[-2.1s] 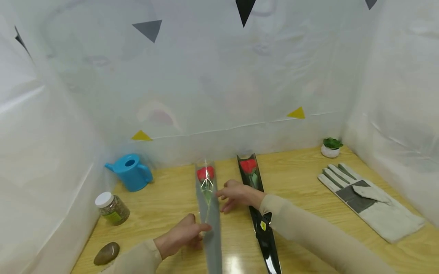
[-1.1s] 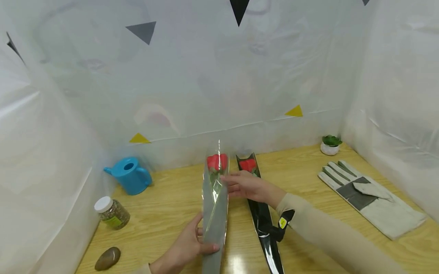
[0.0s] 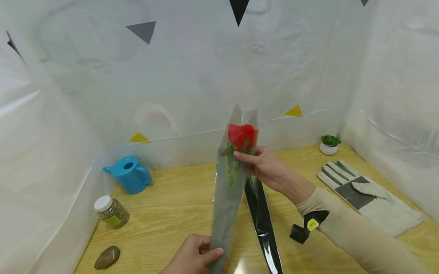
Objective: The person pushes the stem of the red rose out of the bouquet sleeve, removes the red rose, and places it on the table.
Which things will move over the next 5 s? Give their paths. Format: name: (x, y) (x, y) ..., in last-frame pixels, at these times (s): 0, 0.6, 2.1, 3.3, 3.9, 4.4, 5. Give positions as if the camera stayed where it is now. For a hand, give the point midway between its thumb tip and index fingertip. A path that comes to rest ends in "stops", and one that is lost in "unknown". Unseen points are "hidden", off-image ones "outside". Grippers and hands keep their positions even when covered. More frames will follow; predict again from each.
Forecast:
red rose: (237, 166) (236, 159) (231, 149) (242, 138) (239, 134) (234, 133) (238, 134)
gray translucent bouquet sleeve: (230, 192) (230, 188) (227, 189) (233, 180) stops
left hand: (226, 250) (229, 247) (229, 237) (228, 244) (223, 236) stops
right hand: (236, 151) (234, 154) (228, 168) (236, 149) (235, 157) (232, 160) (233, 162)

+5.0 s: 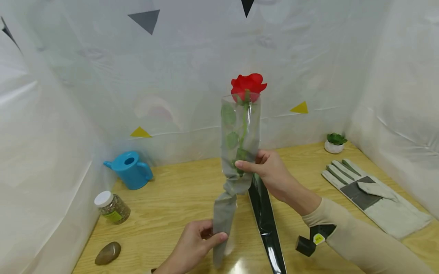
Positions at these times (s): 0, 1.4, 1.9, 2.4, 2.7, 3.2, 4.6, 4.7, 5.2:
red rose: (244, 132) (245, 129) (241, 129) (237, 129) (232, 127) (232, 122) (223, 140) (225, 140) (248, 162)
gray translucent bouquet sleeve: (236, 180) (233, 180) (232, 181) (226, 186) (225, 190) (229, 187) (218, 200) (220, 200) (226, 205)
left hand: (229, 235) (226, 222) (226, 222) (226, 216) (227, 215) (225, 227) (223, 205) (223, 206) (226, 217)
right hand: (239, 161) (237, 161) (235, 168) (228, 178) (225, 183) (228, 175) (219, 195) (220, 189) (253, 136)

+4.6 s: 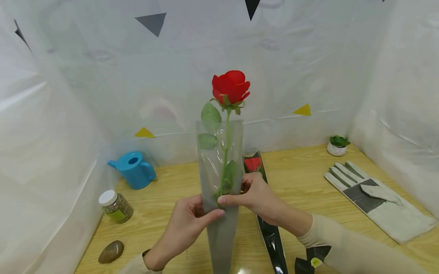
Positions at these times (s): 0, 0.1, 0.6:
red rose: (227, 141) (229, 141) (251, 162)
gray translucent bouquet sleeve: (222, 199) (223, 200) (229, 205)
left hand: (226, 205) (226, 205) (229, 216)
right hand: (222, 195) (224, 189) (257, 137)

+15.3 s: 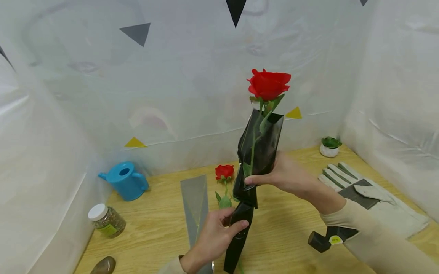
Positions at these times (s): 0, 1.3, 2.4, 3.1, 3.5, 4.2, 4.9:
red rose: (257, 129) (266, 119) (257, 127) (245, 128) (246, 128) (267, 110) (241, 131)
black bouquet sleeve: (247, 186) (249, 186) (252, 186) (246, 193) (246, 194) (248, 187) (243, 199)
left hand: (249, 224) (251, 229) (260, 216) (257, 213) (256, 211) (253, 215) (241, 182)
right hand: (249, 166) (256, 152) (252, 161) (245, 174) (244, 177) (258, 149) (242, 176)

